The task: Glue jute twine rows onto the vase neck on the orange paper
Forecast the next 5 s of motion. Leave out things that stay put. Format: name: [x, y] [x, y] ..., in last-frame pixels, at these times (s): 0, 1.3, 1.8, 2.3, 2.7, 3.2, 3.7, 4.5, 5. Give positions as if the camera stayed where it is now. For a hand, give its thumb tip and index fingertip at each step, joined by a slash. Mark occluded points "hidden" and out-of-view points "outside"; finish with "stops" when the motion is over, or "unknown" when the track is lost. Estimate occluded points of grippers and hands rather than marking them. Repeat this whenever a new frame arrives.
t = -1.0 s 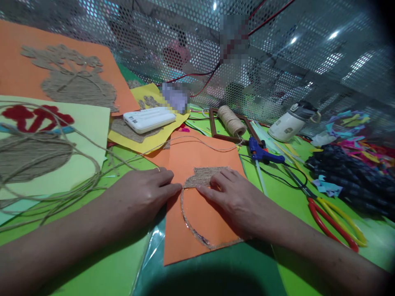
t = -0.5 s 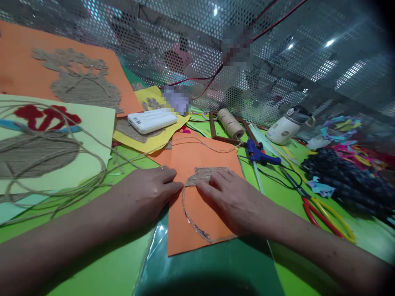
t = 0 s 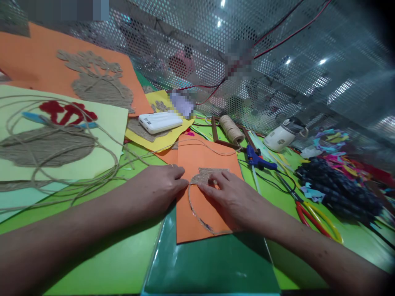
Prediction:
loose jute twine strand: [183, 183] [184, 181] [185, 181] [186, 181] [186, 181] [186, 181] [185, 182] [191, 181] [192, 181]
right hand: [216, 197]/[198, 186] [229, 179]/[208, 169] [229, 205]/[208, 183] [227, 196]/[208, 184] [217, 192]/[205, 186] [218, 193]/[207, 190] [220, 193]/[207, 187] [221, 195]/[206, 186] [225, 196]/[208, 187]

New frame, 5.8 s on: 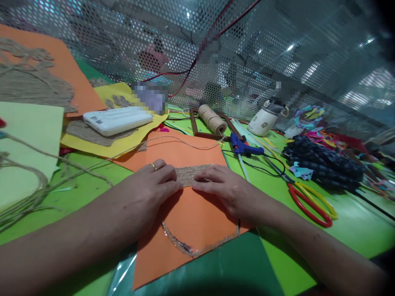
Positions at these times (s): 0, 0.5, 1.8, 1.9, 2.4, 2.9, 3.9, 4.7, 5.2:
blue hot glue gun: [243, 148] [243, 148] [243, 148] [243, 148] [243, 148] [243, 148] [236, 146] [218, 184] [200, 186]
loose jute twine strand: [168, 189] [167, 189] [169, 187] [170, 186] [167, 186] [162, 183] [154, 178] [156, 183] [155, 185]
left hand: [174, 193]/[175, 204] [169, 193]/[179, 199] [178, 189]/[179, 196] [179, 189]/[179, 195] [173, 177]/[173, 178] unknown
right hand: [212, 195]/[191, 190] [206, 190]/[191, 190] [220, 172]/[210, 171] [221, 171]/[215, 169] [234, 146]/[245, 164] [285, 160]/[296, 166] [242, 151]/[235, 143] [225, 198]/[214, 201] [203, 200]/[189, 194]

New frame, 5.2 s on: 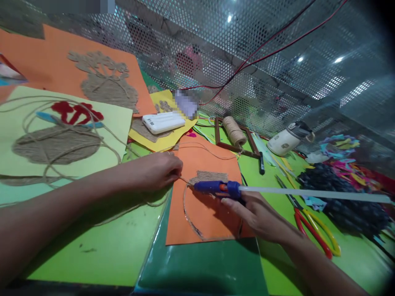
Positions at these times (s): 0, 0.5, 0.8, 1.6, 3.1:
blue hot glue gun: [220, 189] [219, 190] [218, 192] [216, 192] [275, 190]
left hand: [176, 175]/[174, 179] [176, 178]/[174, 181] [183, 186]/[177, 181] [181, 186]/[177, 181] [185, 179]/[175, 183]
right hand: [220, 200]/[209, 192] [219, 200]/[209, 197] [222, 202]/[213, 200] [219, 201]/[206, 189] [273, 197]/[264, 206]

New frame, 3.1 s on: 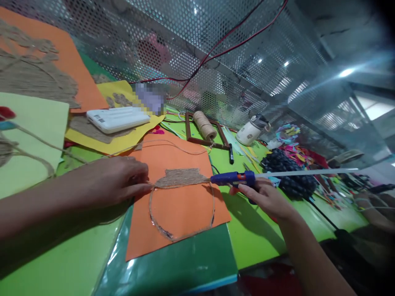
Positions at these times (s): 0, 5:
blue hot glue gun: [236, 178] [229, 184]
left hand: [150, 182]/[139, 188] [142, 187]/[131, 196]
right hand: [238, 185]/[233, 194] [232, 192]/[232, 199]

